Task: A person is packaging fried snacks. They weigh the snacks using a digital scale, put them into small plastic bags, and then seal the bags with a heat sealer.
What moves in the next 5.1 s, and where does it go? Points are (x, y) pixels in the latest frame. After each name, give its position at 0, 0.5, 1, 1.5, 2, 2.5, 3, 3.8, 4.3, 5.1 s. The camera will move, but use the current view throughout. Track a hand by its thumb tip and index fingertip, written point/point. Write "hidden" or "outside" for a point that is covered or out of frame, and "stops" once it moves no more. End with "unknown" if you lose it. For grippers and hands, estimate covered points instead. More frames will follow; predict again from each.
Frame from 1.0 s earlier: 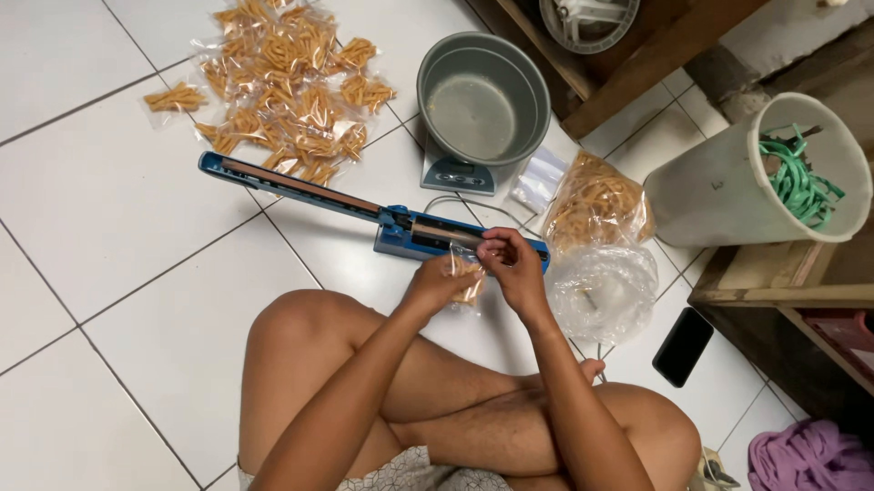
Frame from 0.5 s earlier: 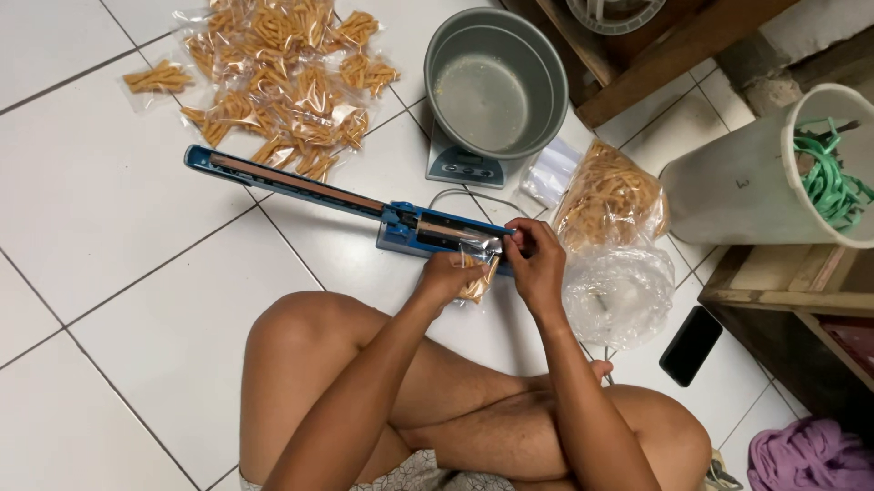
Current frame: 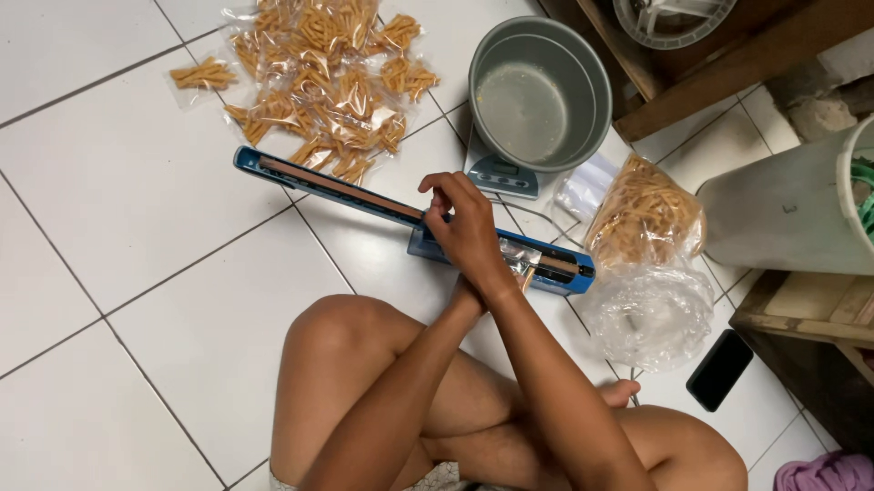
small clear bag of fried snacks: (518, 265) (514, 263) (508, 281) (507, 283) (505, 281) (508, 282) (508, 284) (521, 264) (508, 279) (508, 280)
blue heat sealer lever arm: (336, 188) (370, 172) (521, 241) (504, 235) (503, 234) (505, 235) (508, 236) (360, 168) (338, 177) (338, 177)
left hand: (505, 283)/(501, 275) (515, 281)/(503, 273) (527, 279)/(515, 277) (525, 275)/(514, 272) (525, 273)/(513, 271) (527, 276)/(517, 274) (528, 274)/(514, 273) (516, 262)/(511, 264) stops
right hand: (433, 205)/(422, 190) (390, 213)/(384, 175) (605, 241)/(613, 228) (562, 232)/(550, 235) (569, 233)/(553, 237) (571, 233)/(555, 238) (572, 235)/(563, 232) (400, 213)/(399, 183) (508, 222)/(502, 213) (496, 240)/(501, 222)

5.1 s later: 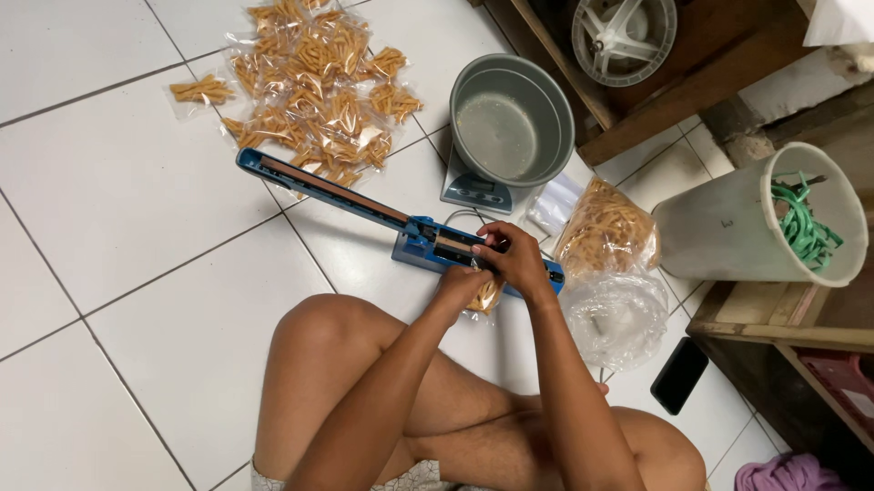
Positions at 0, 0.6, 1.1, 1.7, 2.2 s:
small clear bag of fried snacks: (485, 292) (489, 287) (498, 281) (499, 277) (490, 258)
left hand: (496, 278)/(488, 280) (498, 277)/(491, 282) (497, 268)/(493, 273) (501, 263)/(498, 270) (494, 239)/(497, 249)
right hand: (474, 252)/(478, 236) (510, 271)/(511, 253) (512, 249)/(513, 244) (497, 247)/(483, 253) (491, 229)/(504, 194)

